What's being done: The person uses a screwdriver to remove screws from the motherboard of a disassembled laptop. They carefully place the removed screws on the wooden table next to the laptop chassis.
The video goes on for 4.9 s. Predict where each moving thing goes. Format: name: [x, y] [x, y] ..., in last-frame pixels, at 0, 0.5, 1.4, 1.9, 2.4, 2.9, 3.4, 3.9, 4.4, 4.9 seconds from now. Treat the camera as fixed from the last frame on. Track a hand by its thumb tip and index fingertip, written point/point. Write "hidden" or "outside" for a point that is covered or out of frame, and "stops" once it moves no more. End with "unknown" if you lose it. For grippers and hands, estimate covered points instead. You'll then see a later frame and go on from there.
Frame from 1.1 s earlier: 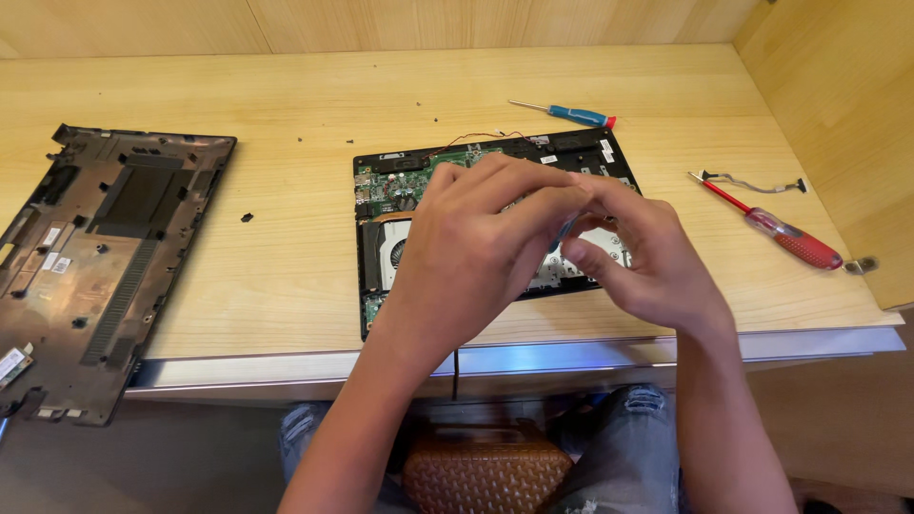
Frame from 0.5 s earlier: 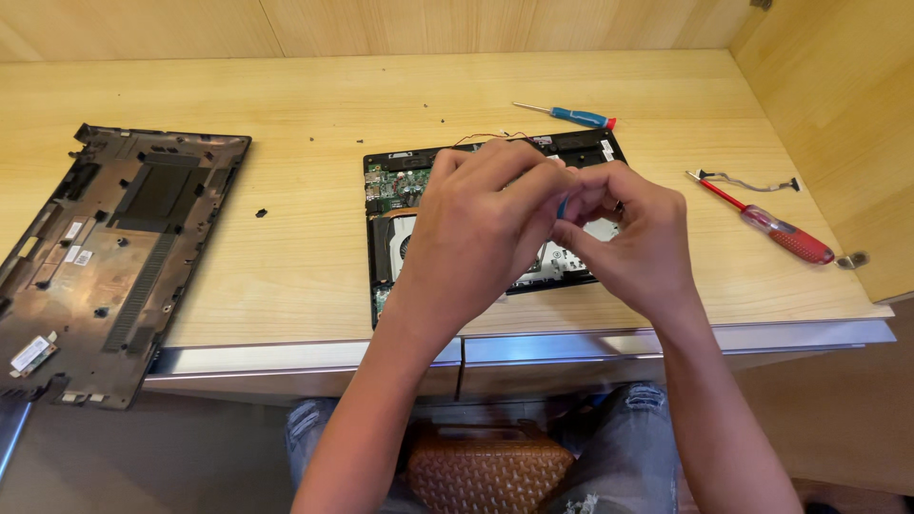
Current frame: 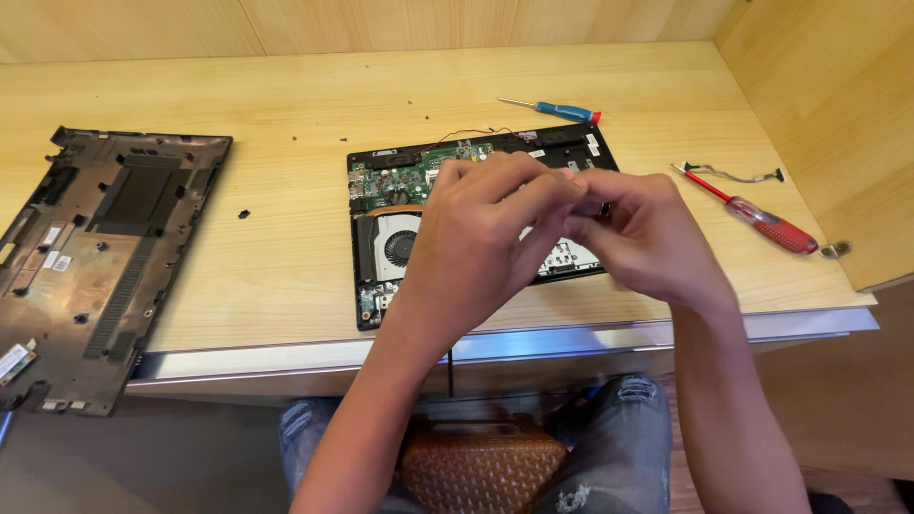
blue precision screwdriver with red cap: hidden hidden [547, 201] [549, 203] [539, 206] [529, 209] [561, 111] [493, 32] [501, 34] [519, 29]
left hand: [566, 203]/[575, 192] [544, 192]/[554, 191] [538, 191]/[545, 191] [536, 191]/[549, 188] [541, 178]/[550, 183] [518, 212]/[543, 176] [271, 189]/[288, 180] [411, 115]/[417, 111] [423, 101]/[426, 100] [425, 36]/[443, 48]
right hand: [557, 218]/[553, 226] [538, 223]/[539, 200] [542, 214]/[530, 187] [534, 211]/[551, 207] [557, 214]/[535, 206] [520, 215]/[531, 203] [559, 115]/[561, 89] [486, 45]/[480, 19] [491, 44]/[488, 20] [545, 25]/[534, 17]

